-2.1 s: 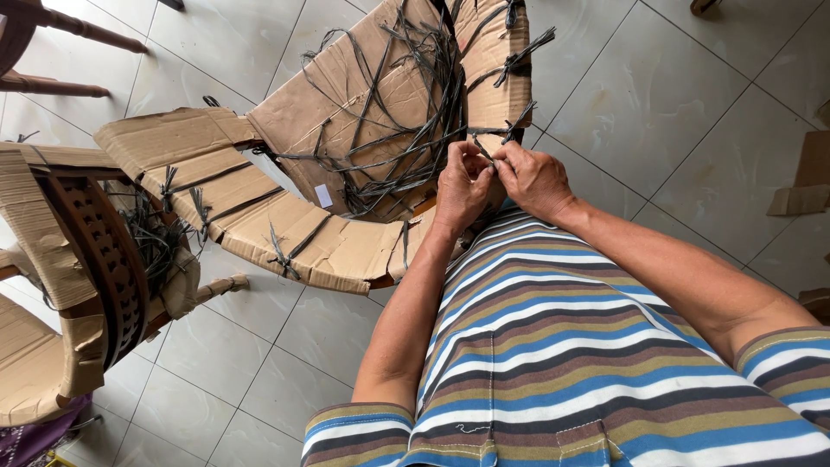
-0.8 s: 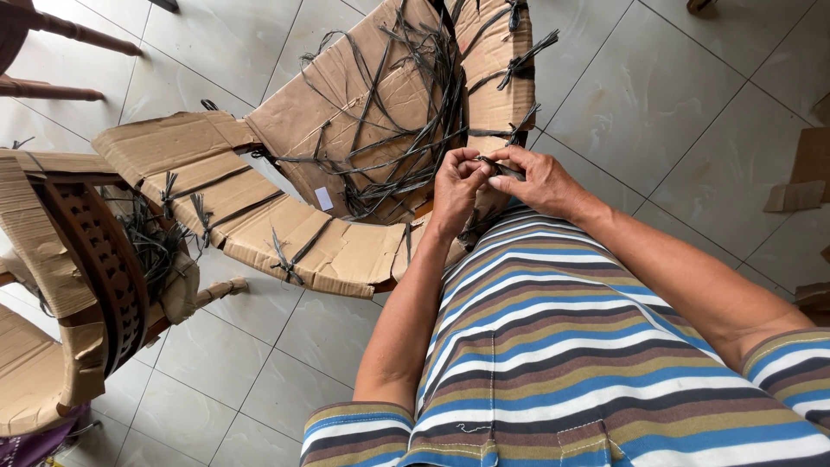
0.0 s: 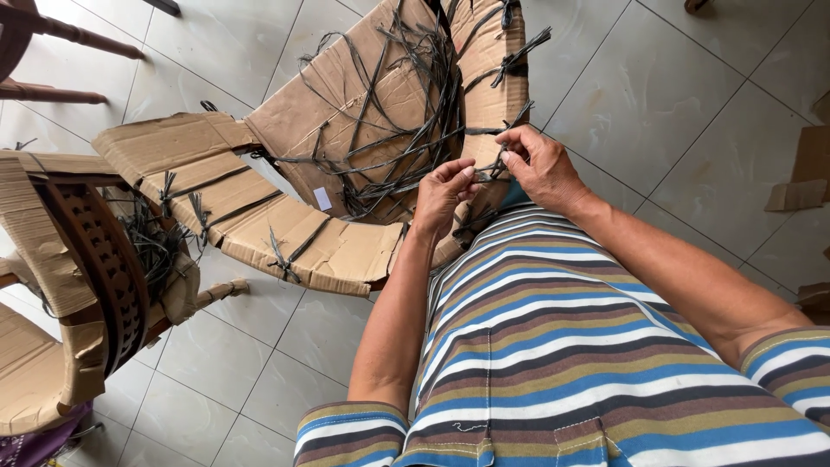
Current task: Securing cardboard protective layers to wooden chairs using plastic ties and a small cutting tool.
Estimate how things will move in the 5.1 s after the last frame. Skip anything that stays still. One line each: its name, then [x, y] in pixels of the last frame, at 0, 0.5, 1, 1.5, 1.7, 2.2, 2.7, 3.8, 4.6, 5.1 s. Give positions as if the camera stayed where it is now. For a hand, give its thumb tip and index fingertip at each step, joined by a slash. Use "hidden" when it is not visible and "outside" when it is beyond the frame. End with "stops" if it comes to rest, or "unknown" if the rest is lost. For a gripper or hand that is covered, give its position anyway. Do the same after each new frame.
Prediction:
dark plastic tie strip: [490, 169] [483, 174] [484, 176] [481, 172] [489, 170] [481, 171] [491, 168] [505, 167] [510, 171] [512, 168]
left hand: [472, 169]/[471, 160] [459, 159]/[463, 159] [447, 163]/[452, 169] [450, 160]/[455, 168] [455, 161]/[458, 168] [440, 158]/[446, 163] [453, 168]/[452, 166] [487, 173]/[470, 166] [480, 170]/[479, 188] [490, 165]/[486, 156]
right hand: [505, 152]/[501, 141] [509, 175]/[510, 172] [527, 185]/[528, 189] [519, 159]/[524, 174] [533, 148]/[538, 160] [525, 177]/[532, 191] [545, 160]/[548, 177] [550, 163]/[553, 180] [553, 160]/[555, 179] [563, 161]/[566, 180]

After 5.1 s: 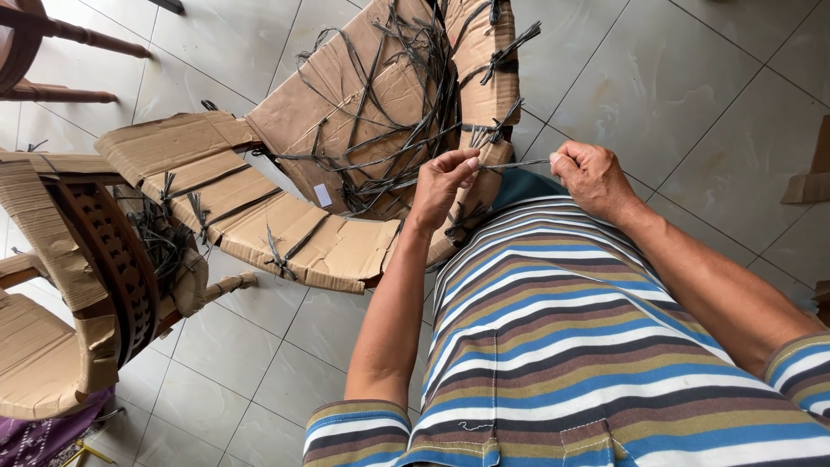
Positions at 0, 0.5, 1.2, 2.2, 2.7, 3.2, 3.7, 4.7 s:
dark plastic tie strip: [503, 163] [495, 166] [504, 165] [487, 142] [475, 149] [477, 148] [475, 150] [481, 156]
left hand: [481, 161]/[477, 152] [470, 177]/[468, 173] [478, 150]/[487, 161] [489, 159]/[490, 159] [487, 163]/[486, 164] [486, 156]/[485, 158] [478, 149]/[477, 150] [479, 167]/[468, 146]
right hand: [554, 157]/[557, 176] [546, 151]/[550, 170] [551, 155]/[551, 170] [504, 140]/[489, 114] [492, 161]/[474, 146] [493, 160]/[487, 151] [486, 160]/[485, 152] [486, 163]/[479, 156]

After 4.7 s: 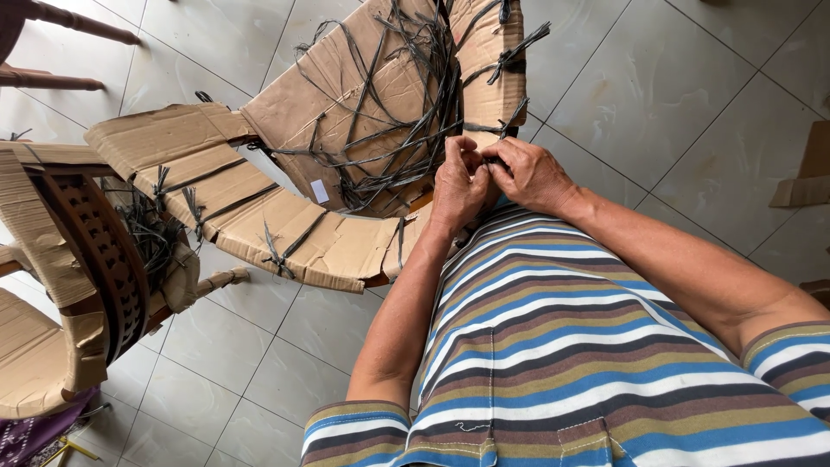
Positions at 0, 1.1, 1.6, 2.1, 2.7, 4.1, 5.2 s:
dark plastic tie strip: [485, 157] [487, 157] [487, 157] [490, 158] [456, 218] stops
left hand: [483, 168]/[472, 147] [492, 171]/[486, 161] [491, 168]/[484, 168] [485, 170]/[476, 173] [456, 192]/[450, 185] [339, 230]/[341, 239] [338, 240]/[335, 239]
right hand: [490, 164]/[483, 157] [492, 157]/[490, 164] [494, 159]/[490, 165] [497, 153]/[498, 157] [588, 136]/[595, 140] [506, 162]/[530, 185] [428, 155]/[426, 150]

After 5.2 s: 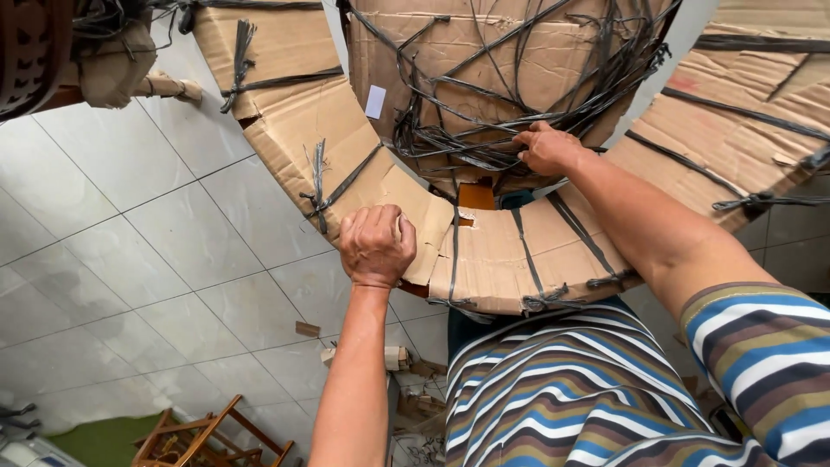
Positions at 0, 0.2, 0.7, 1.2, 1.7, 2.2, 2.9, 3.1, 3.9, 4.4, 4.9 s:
dark plastic tie strip: [519, 135] [514, 141] [470, 142] [423, 277] [438, 318] [478, 312] [547, 329] [519, 372] [507, 330] [479, 350] [549, 313]
left hand: [399, 220]/[398, 218] [398, 220]/[397, 218] [404, 222]/[402, 221] [419, 246]/[434, 228] [440, 312]/[442, 308] [375, 245]/[367, 272] [409, 306]/[383, 323] [452, 357]/[433, 361] [424, 344]/[407, 338] [460, 332]/[448, 328] [486, 268]/[477, 241]
right hand: [516, 152]/[513, 141] [512, 158]/[511, 142] [472, 166]/[479, 169] [422, 303]/[412, 289] [447, 344]/[447, 327] [573, 368]/[551, 375] [636, 369]/[639, 361] [548, 399]/[605, 384] [548, 355]/[580, 341] [502, 373]/[486, 369] [572, 320]/[566, 315]

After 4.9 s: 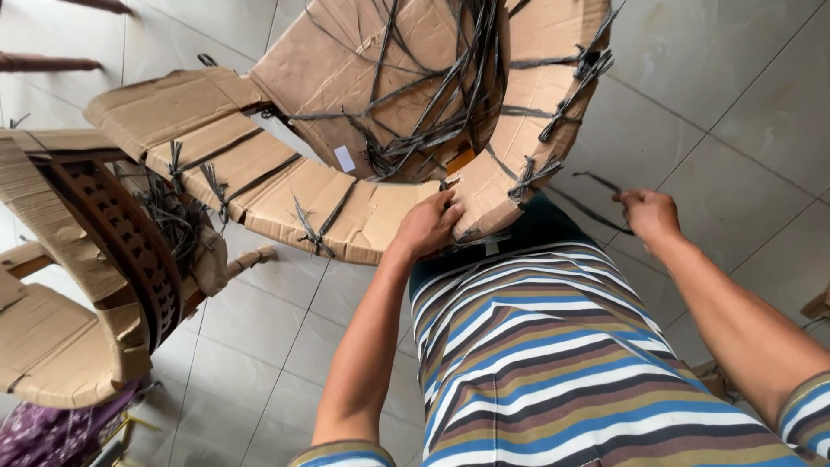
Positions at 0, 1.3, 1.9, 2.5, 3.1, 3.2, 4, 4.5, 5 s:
dark plastic tie strip: [599, 208] [450, 176] [457, 223] [493, 230] [504, 201] [505, 201] [512, 244] [499, 205] [498, 206]
left hand: [464, 203]/[455, 191] [437, 135]/[445, 136] [442, 184]/[447, 187] [505, 240]/[510, 242] [501, 218]/[500, 227] [503, 219]/[499, 229] [499, 227]/[490, 229] [498, 218]/[487, 219] [496, 196]/[487, 204]
right hand: [624, 197]/[619, 198] [528, 208]/[527, 217] [523, 252]/[519, 252] [507, 240]/[515, 252] [509, 227]/[509, 227] [512, 228]/[514, 231] [552, 271]/[550, 286] [523, 251]/[527, 221] [491, 221]/[504, 205]

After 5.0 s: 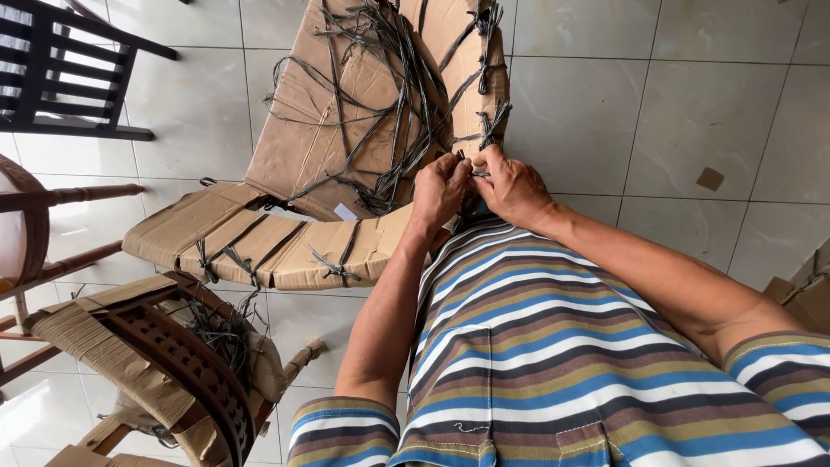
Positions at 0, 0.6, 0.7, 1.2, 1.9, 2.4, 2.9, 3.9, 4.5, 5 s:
dark plastic tie strip: [472, 170] [460, 176] [459, 178] [464, 171] [468, 171] [476, 177] [482, 177] [510, 187] [471, 174] [471, 168]
left hand: [467, 163]/[465, 176] [455, 154]/[454, 152] [455, 159]/[446, 151] [473, 188]/[463, 182] [465, 184]/[458, 187] [456, 169]/[466, 170] [478, 188]/[469, 174] [487, 169]/[484, 185] [489, 181]/[490, 177] [488, 178]/[486, 176]
right hand: [471, 183]/[475, 163] [467, 182]/[470, 182] [469, 183]/[468, 185] [470, 178]/[467, 184] [482, 171]/[478, 173] [503, 178]/[503, 184] [507, 177]/[507, 184] [544, 201]/[548, 214] [478, 176]/[484, 191] [487, 159]/[478, 150]

